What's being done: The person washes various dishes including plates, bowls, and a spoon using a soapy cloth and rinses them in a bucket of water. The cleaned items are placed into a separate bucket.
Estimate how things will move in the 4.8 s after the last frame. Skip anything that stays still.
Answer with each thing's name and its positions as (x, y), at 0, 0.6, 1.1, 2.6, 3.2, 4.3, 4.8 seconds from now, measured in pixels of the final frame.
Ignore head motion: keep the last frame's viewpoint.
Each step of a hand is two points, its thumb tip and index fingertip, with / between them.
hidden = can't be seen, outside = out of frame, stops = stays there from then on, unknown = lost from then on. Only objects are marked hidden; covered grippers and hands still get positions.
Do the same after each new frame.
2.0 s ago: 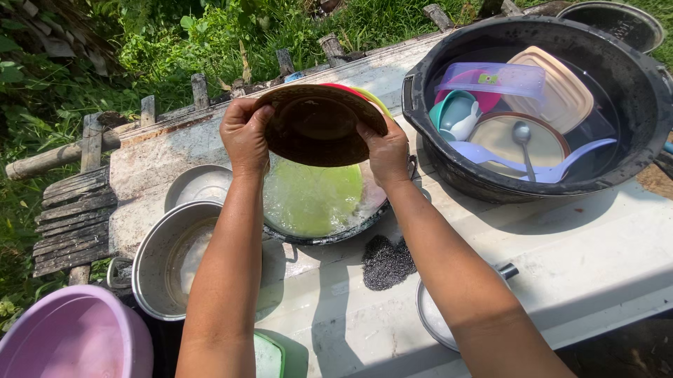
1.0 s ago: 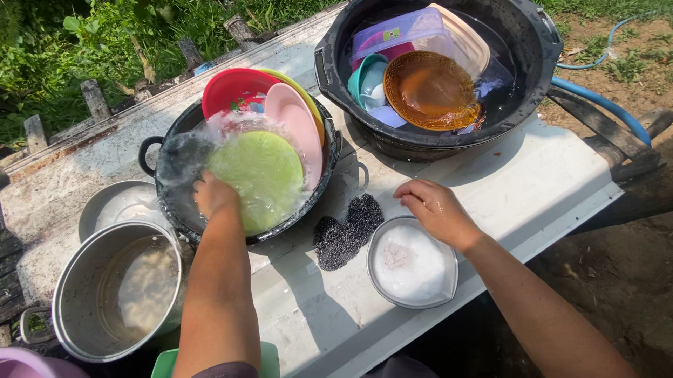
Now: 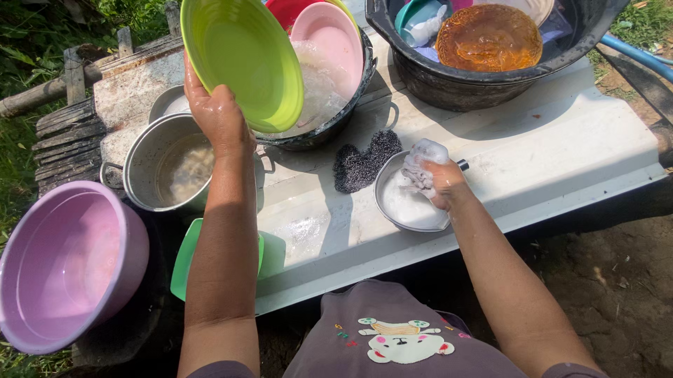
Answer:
lime green plastic bowl: (244, 61) (392, 170) (390, 157) (358, 168) (399, 172) (354, 160) (365, 165)
soapy white cloth: (423, 168) (372, 134) (360, 173) (382, 176) (362, 151) (428, 177) (352, 177)
left hand: (224, 75)/(188, 43) (330, 152)/(338, 133) (331, 141)/(342, 127) (306, 147)/(322, 135) (338, 146)/(348, 134) (326, 164)/(309, 128) (314, 156)/(313, 136)
right hand: (422, 157)/(416, 153) (354, 159)/(361, 117) (363, 186)/(359, 152) (374, 185)/(363, 154) (360, 167)/(362, 128) (426, 158)/(417, 159) (368, 194)/(358, 167)

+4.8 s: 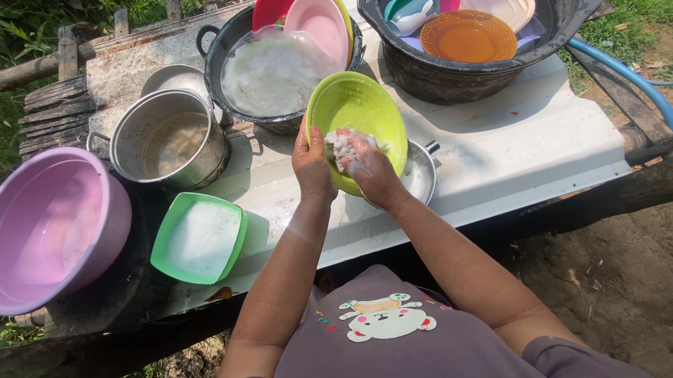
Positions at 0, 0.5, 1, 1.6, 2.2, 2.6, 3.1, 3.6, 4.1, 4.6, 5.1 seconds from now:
lime green plastic bowl: (356, 132) (333, 141) (347, 125) (372, 119) (368, 134) (352, 114) (355, 119) (336, 71) (314, 92) (302, 110) (312, 46)
soapy white cloth: (345, 149) (343, 170) (351, 160) (354, 128) (394, 68) (406, 78) (379, 117) (393, 189) stops
left hand: (310, 126)/(310, 109) (283, 129)/(299, 117) (299, 113)/(324, 102) (356, 140)/(352, 105) (349, 156)/(347, 132) (299, 129)/(315, 119) (322, 126)/(333, 119) (335, 120)/(335, 109) (287, 112)/(280, 105) (308, 90)/(308, 83) (273, 55)/(270, 51)
right hand: (359, 167)/(351, 142) (342, 181)/(333, 178) (346, 181)/(333, 131) (360, 121)/(360, 101) (382, 50)/(380, 52) (404, 59)/(397, 50) (374, 97)/(392, 67) (351, 144)/(368, 100) (336, 84)/(346, 65) (330, 108)/(335, 101) (347, 32)/(354, 28)

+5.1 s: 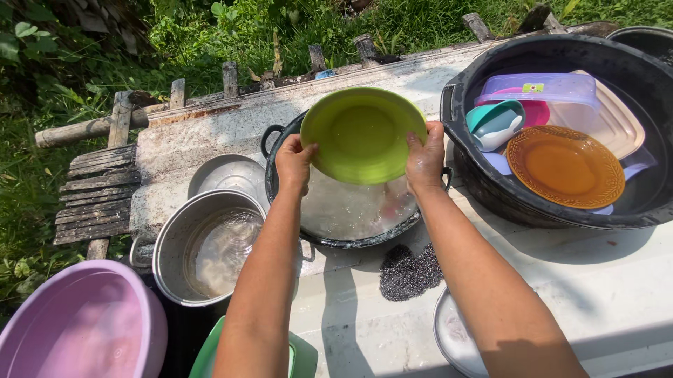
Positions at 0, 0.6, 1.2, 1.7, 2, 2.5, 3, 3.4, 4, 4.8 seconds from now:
lime green plastic bowl: (363, 135) (404, 125) (559, 149) stops
beige plate with brown rim: hidden hidden (343, 176) (339, 181) (323, 177) (337, 185) (451, 322) (477, 328) (466, 325) (438, 310)
soapy white cloth: (451, 318) (451, 318) (451, 318) (463, 312) (469, 313) (488, 308) (467, 293) (440, 295) (476, 289) (462, 305)
left hand: (317, 144)/(315, 139) (327, 150)/(325, 148) (333, 188)/(335, 181) (308, 184)/(297, 183) (299, 177)/(299, 171) (308, 216)/(290, 159) (401, 297)/(411, 274) (423, 302)/(431, 277) (428, 303)/(432, 272) (400, 295)/(407, 269)
right hand: (409, 132)/(417, 129) (464, 138)/(473, 123) (650, 172)/outside (452, 343)/(438, 297) (481, 283)/(463, 277) (496, 289)/(482, 278) (445, 306)/(445, 269) (440, 303)/(442, 262) (449, 304)/(466, 261) (447, 320)/(438, 284)

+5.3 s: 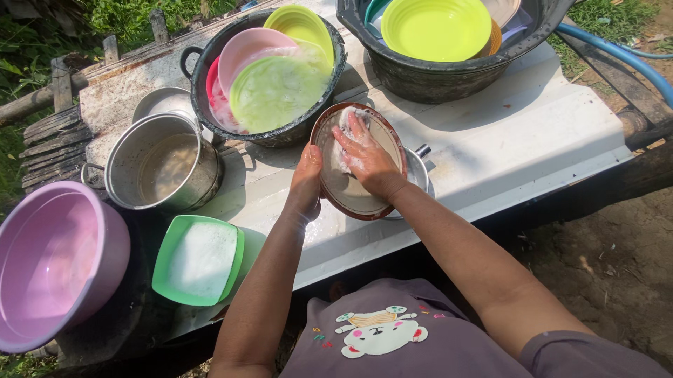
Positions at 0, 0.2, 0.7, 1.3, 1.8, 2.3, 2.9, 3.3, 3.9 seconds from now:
beige plate with brown rim: (357, 161) (339, 143) (366, 174) (343, 139) (356, 142) (353, 153) (338, 145) (343, 143) (341, 155)
soapy white cloth: (350, 136) (341, 178) (342, 136) (362, 145) (351, 146) (372, 101) (379, 139) (356, 137) (387, 126)
left hand: (309, 144)/(325, 138) (298, 138)/(305, 124) (320, 154)/(332, 145) (305, 128)/(316, 113) (343, 157)/(345, 131) (333, 164)/(338, 146) (295, 154)/(314, 143) (299, 144)/(327, 136) (315, 170)/(334, 160)
right hand: (346, 162)/(337, 135) (336, 184)/(330, 171) (339, 173)/(336, 136) (345, 171)/(343, 109) (360, 153)/(358, 130) (369, 85)/(369, 83) (379, 116)/(392, 107) (362, 115)/(382, 90) (363, 116)/(371, 112)

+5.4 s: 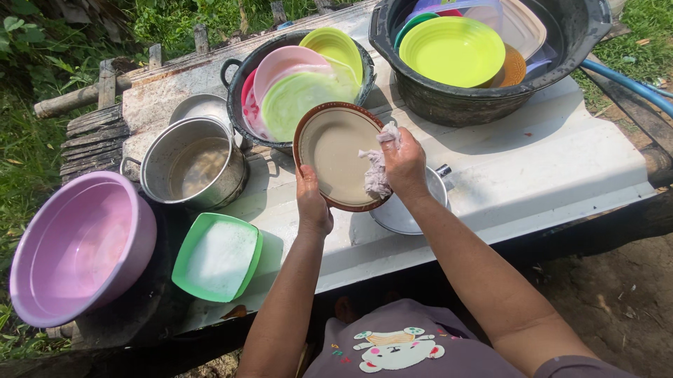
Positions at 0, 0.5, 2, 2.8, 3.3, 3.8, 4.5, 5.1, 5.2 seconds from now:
lime green plastic bowl: (451, 53) (451, 53) (451, 53) (451, 53) (451, 53) (451, 69) (419, 79) (432, 56) (432, 56)
beige plate with brown rim: (344, 156) (349, 162) (305, 108) (304, 106) (321, 34) (506, 29) (460, 79) (467, 65) (477, 61)
soapy white cloth: (380, 163) (329, 199) hidden hidden hidden (423, 201) stops
left hand: (304, 166)/(309, 154) (294, 167)/(317, 158) (329, 129)/(333, 124) (281, 99)/(274, 86) (284, 9)/(272, 24) (454, 90)/(437, 97) (457, 98)/(450, 97) (392, 58)/(393, 56) (342, 97)/(333, 78)
right hand: (374, 147)/(377, 150) (348, 209)/(329, 193) (342, 113)/(343, 96) (342, 119)/(343, 116) (342, 62)/(340, 59) (531, 41)/(540, 31) (485, 106)/(513, 80) (477, 68)/(476, 69) (475, 68)/(473, 68)

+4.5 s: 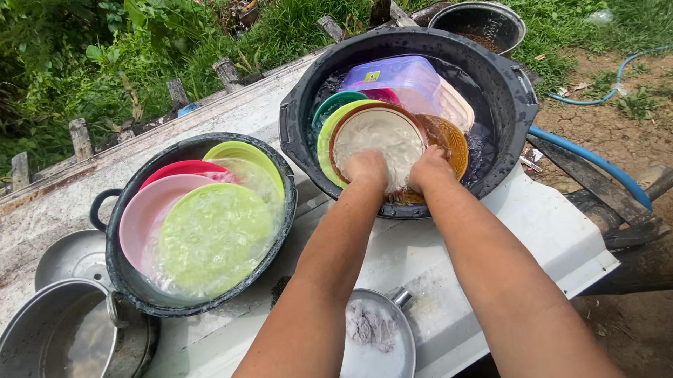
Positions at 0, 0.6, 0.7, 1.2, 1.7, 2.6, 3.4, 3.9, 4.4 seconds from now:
beige plate with brown rim: (379, 148) (381, 145) (392, 142) stops
soapy white cloth: (368, 325) (368, 325) (368, 325) (368, 325) (357, 322) (372, 306) (358, 317) (335, 330) (359, 324)
metal spoon: hidden hidden hidden hidden hidden (316, 325) (333, 353) outside (325, 336)
left hand: (381, 163)/(374, 158) (287, 150)/(288, 147) (238, 198)/(220, 175) (251, 244)/(255, 221) (212, 251)/(214, 241) (318, 329)/(331, 315) (331, 358)/(335, 361) (339, 359)/(339, 367) (326, 350)/(333, 356)
right hand: (413, 175)/(438, 140) (394, 139)/(394, 138) (391, 141)/(389, 140) (375, 165)/(376, 165) (360, 361)/(334, 334) (367, 297)/(360, 295) (353, 311)/(360, 301) (328, 326)/(346, 320) (349, 304)/(348, 297)

